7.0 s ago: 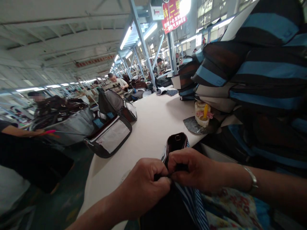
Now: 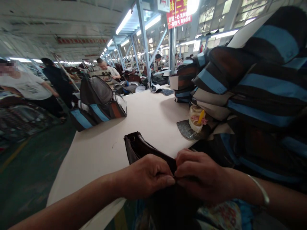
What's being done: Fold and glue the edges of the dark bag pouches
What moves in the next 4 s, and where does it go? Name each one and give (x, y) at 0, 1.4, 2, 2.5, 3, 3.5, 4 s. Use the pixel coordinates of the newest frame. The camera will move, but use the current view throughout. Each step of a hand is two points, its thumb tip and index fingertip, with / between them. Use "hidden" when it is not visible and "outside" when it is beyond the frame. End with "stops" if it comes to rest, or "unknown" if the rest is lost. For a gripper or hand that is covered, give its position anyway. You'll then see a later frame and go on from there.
dark pouch with blue end and pale side panel: (161, 182) outside outside outside outside outside outside
left hand: (175, 182)/(168, 189) outside outside outside outside outside outside

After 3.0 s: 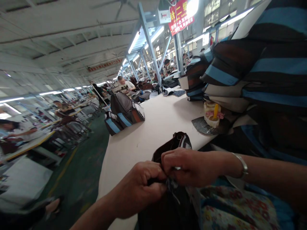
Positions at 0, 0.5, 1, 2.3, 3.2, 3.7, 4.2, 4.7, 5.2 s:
dark pouch with blue end and pale side panel: (169, 188) (167, 190) (168, 196) (165, 205) (171, 215) (154, 190) (135, 175) (151, 187) (161, 187)
left hand: (162, 189)/(162, 194) (159, 193)/(160, 196) (159, 195)/(156, 198) (164, 189)/(153, 207) (162, 203)/(162, 206) (142, 179)/(139, 181) (169, 167)/(163, 152) (148, 156)/(154, 166) (176, 183)/(174, 181)
right hand: (174, 179)/(173, 181) (169, 186)/(170, 182) (166, 184)/(173, 186) (176, 209)/(176, 208) (174, 204)/(186, 207) (186, 186)/(177, 172) (161, 169)/(160, 168) (167, 179)/(167, 168) (179, 188)/(178, 174)

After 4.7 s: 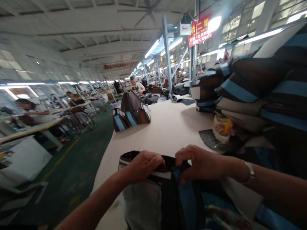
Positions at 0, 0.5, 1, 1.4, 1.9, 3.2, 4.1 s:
dark pouch with blue end and pale side panel: (162, 192) (176, 195) (179, 195) (179, 198) (184, 207) (211, 205) (210, 206)
left hand: (164, 158)/(165, 171) (193, 194)/(189, 191) (193, 184)/(190, 186) (188, 182)/(188, 190) (197, 196)/(191, 204) (211, 191)/(198, 193) (200, 179)/(192, 193)
right hand: (180, 187)/(180, 175) (197, 199)/(194, 185) (198, 191)/(197, 187) (198, 186)/(196, 186) (210, 188)/(207, 192) (220, 208)/(204, 181) (207, 180)/(205, 182)

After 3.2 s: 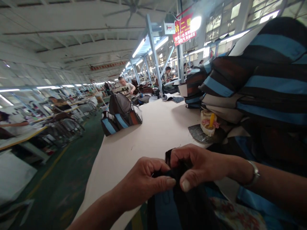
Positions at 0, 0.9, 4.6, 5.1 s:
left hand: (177, 184)/(170, 187) (173, 174)/(166, 188) (142, 136)/(141, 138) (109, 127)/(99, 127)
right hand: (184, 198)/(176, 175) (179, 174)/(177, 176) unknown

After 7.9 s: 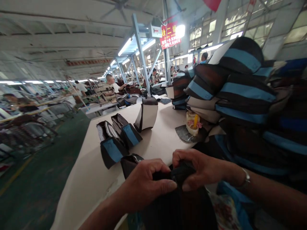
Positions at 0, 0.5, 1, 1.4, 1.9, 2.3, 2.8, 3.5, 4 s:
dark pouch with brown end panel: (170, 198) (177, 190) (170, 192) (170, 196) (175, 196) (183, 198) (174, 211) (151, 216) (160, 209)
left hand: (177, 185)/(171, 183) (179, 180)/(178, 178) (176, 175)/(171, 176) (167, 172)/(169, 179) (176, 165)/(169, 182) (180, 181)/(176, 190) (146, 176)/(147, 185) (162, 191)/(155, 194) (154, 186)/(155, 195)
right hand: (187, 196)/(178, 172) (180, 187)/(180, 170) (179, 174)/(177, 172) (178, 173)/(178, 172) (185, 172)/(184, 177) (195, 188)/(190, 180) (182, 190)/(180, 167) (162, 191)/(162, 186) (165, 185)/(163, 180)

